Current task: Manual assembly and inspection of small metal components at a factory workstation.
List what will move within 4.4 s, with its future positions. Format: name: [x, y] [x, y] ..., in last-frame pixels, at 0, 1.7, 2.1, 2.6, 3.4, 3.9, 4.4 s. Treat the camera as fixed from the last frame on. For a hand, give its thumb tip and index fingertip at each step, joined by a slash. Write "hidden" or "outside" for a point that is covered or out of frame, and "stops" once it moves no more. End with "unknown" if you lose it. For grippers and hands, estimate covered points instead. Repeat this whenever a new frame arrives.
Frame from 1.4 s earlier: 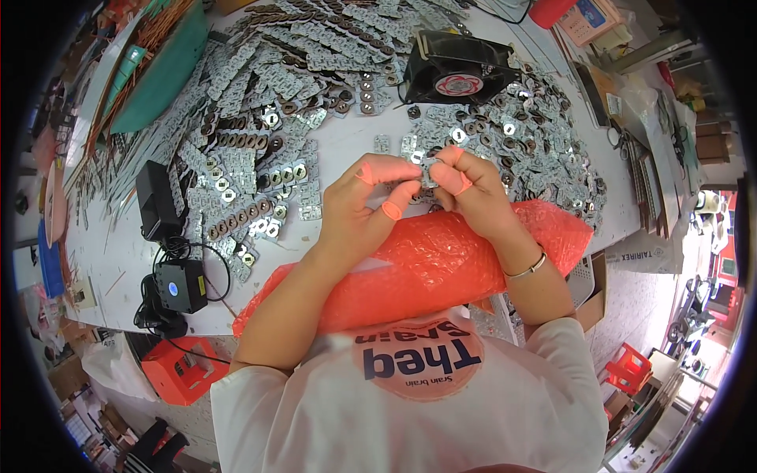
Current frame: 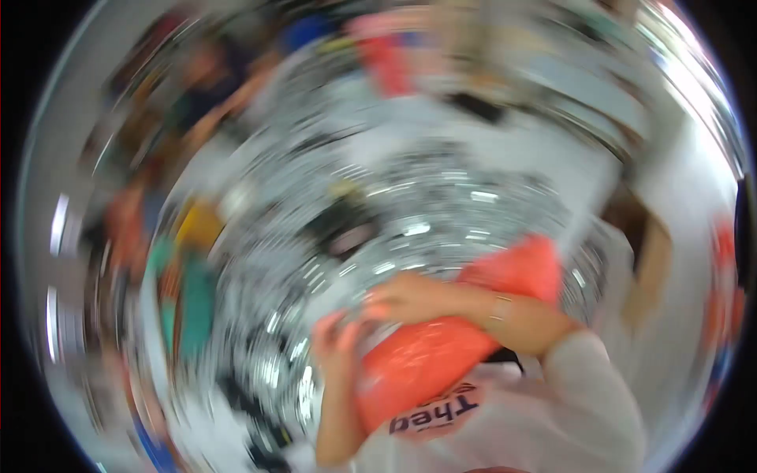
short metal component strip: [358, 315] [382, 298] [376, 306] [374, 302] [377, 311] [373, 307] hidden
left hand: [355, 323]/[342, 312] [373, 314]/[362, 305] [373, 317]/[362, 310] [369, 312]/[362, 304] [371, 322]/[367, 304] [378, 322]/[361, 311] [397, 317]/[385, 305]
right hand: [372, 316]/[374, 320] [389, 276]/[392, 279] [380, 298]/[390, 299] [379, 290]/[385, 294] [381, 299]/[388, 306] [376, 294]/[384, 301] [400, 261]/[394, 267]

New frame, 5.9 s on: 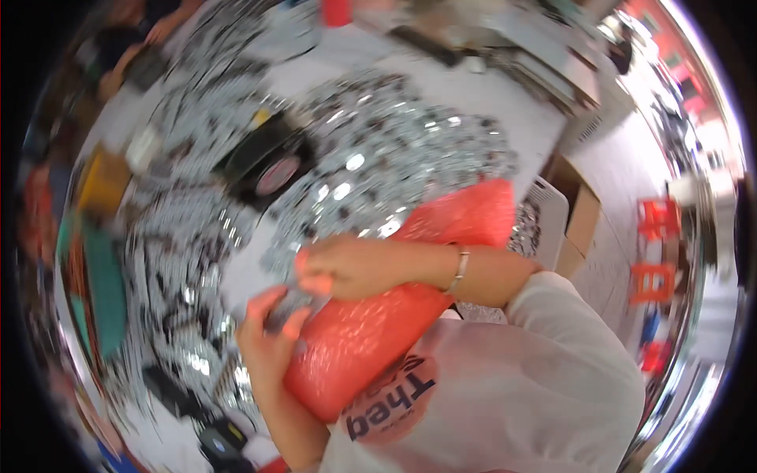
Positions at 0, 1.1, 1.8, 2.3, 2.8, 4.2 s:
silver metal component strip: [287, 307] [284, 311] [285, 312] [295, 291] [294, 286] [304, 321]
left hand: [305, 313]/[278, 293] [301, 311]/[284, 295] [302, 315]/[290, 305] [301, 299]/[292, 286] [300, 294]/[287, 284] [314, 318]/[300, 306]
right hand: [308, 287]/[311, 281] [307, 300]/[311, 290] [306, 308]/[322, 291] [311, 274]/[320, 280] [312, 267]/[324, 271] [323, 291]/[330, 296]

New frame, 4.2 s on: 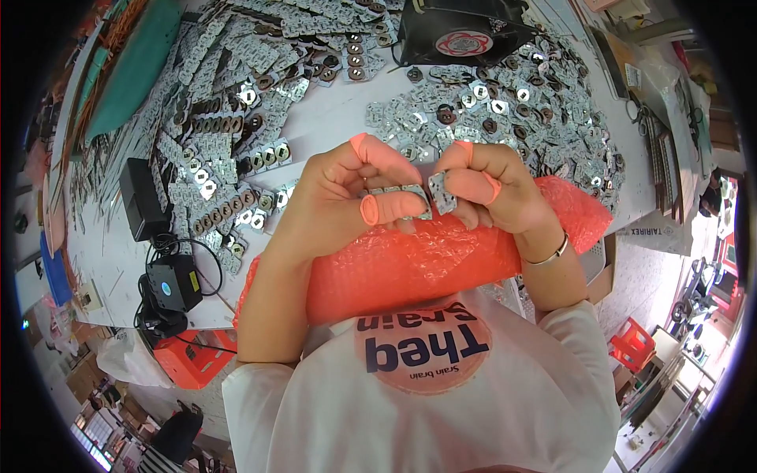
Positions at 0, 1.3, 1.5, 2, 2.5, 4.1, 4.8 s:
silver metal component strip: [400, 197] [403, 152] [402, 166] [401, 163] [408, 156] [409, 158] [417, 154]
left hand: [414, 200]/[405, 178] [405, 165]/[406, 144] [411, 170]/[409, 147] [416, 175]/[411, 150] [409, 165]/[411, 145] [414, 170]/[406, 146] [407, 164]/[405, 145]
right hand: [443, 180]/[440, 190] [459, 138]/[451, 135] [448, 158]/[441, 163] [453, 143]/[446, 158] [453, 135]/[450, 151] [448, 154]/[446, 154] [442, 146]/[444, 158]

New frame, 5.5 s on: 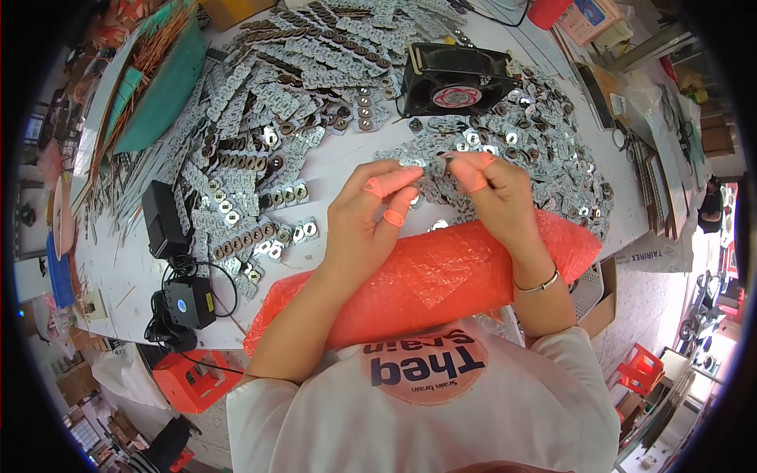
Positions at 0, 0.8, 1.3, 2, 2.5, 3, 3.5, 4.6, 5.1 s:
silver metal component strip: [414, 181] [416, 195] [424, 210] [420, 200] [417, 191] [424, 193] [416, 178] [415, 198] [416, 215]
left hand: [407, 192]/[411, 174] [408, 206]/[403, 185] [419, 214]/[417, 196] [411, 205]/[409, 190] [408, 198]/[406, 183] [408, 209]/[413, 195] [412, 199]/[414, 182] [409, 204]/[407, 189] [411, 219]/[414, 200]
right hand: [456, 168]/[452, 161] [447, 196]/[443, 189] [444, 209]/[443, 212] [436, 196]/[444, 206] [435, 183]/[436, 200] [439, 191]/[437, 196] [451, 175]/[442, 163] [433, 195]/[427, 199] [434, 211]/[428, 215]

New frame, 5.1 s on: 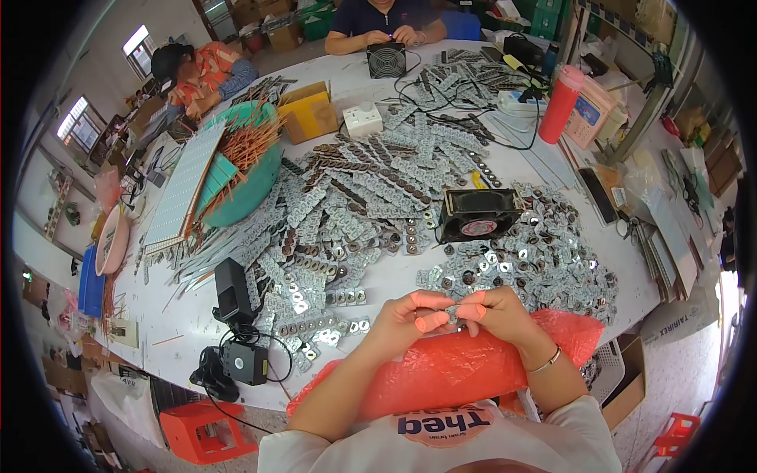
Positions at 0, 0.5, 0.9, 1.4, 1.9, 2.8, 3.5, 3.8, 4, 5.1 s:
silver metal component strip: [447, 312] [448, 293] [453, 298] hidden hidden hidden hidden hidden hidden hidden
metal component strip with round rings: [345, 297] [345, 297] [345, 297] [345, 297] [374, 305] [427, 319] [452, 335] [441, 299] [451, 305] [452, 296]
left hand: [443, 314]/[446, 301] [445, 306]/[440, 285] [449, 312]/[443, 296] [427, 298]/[425, 280] [370, 296]/[365, 271] [428, 328]/[423, 316] [456, 347]/[459, 337] [445, 309]/[447, 298] [446, 312]/[449, 300] [444, 305]/[446, 290]
right hand: [461, 309]/[456, 312] [458, 292]/[456, 300] [463, 290]/[458, 298] [476, 284]/[471, 291] [437, 311]/[435, 306] [448, 316]/[445, 312] [477, 333]/[475, 336] [474, 287]/[475, 298] [472, 295]/[472, 304] [460, 291]/[461, 295]

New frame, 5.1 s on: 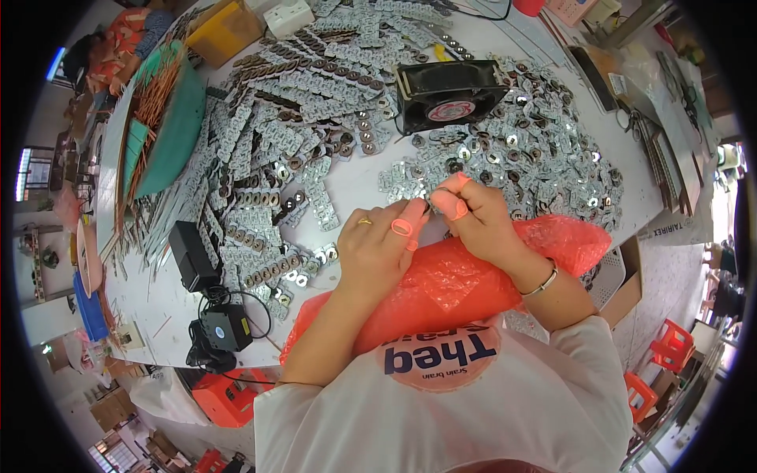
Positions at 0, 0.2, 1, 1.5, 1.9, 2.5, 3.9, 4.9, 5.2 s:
metal component strip with round rings: [426, 208] [417, 200] [408, 227] [402, 224] [397, 222] [399, 236] [415, 207] [396, 213] [402, 217]
left hand: [419, 220]/[417, 203] [416, 218]/[414, 198] [415, 236]/[409, 218] [411, 233]/[403, 216] [412, 229]/[401, 213] [424, 243]/[416, 228] [422, 213]/[422, 194] [415, 222]/[408, 204] [417, 220]/[413, 204]
right hand: [436, 200]/[438, 203] [433, 196]/[439, 196] [443, 218]/[447, 221] [445, 211]/[450, 215] [440, 217]/[443, 212] [450, 208]/[456, 226] [465, 179]/[457, 173] [450, 193]/[449, 207] [434, 222]/[440, 221]

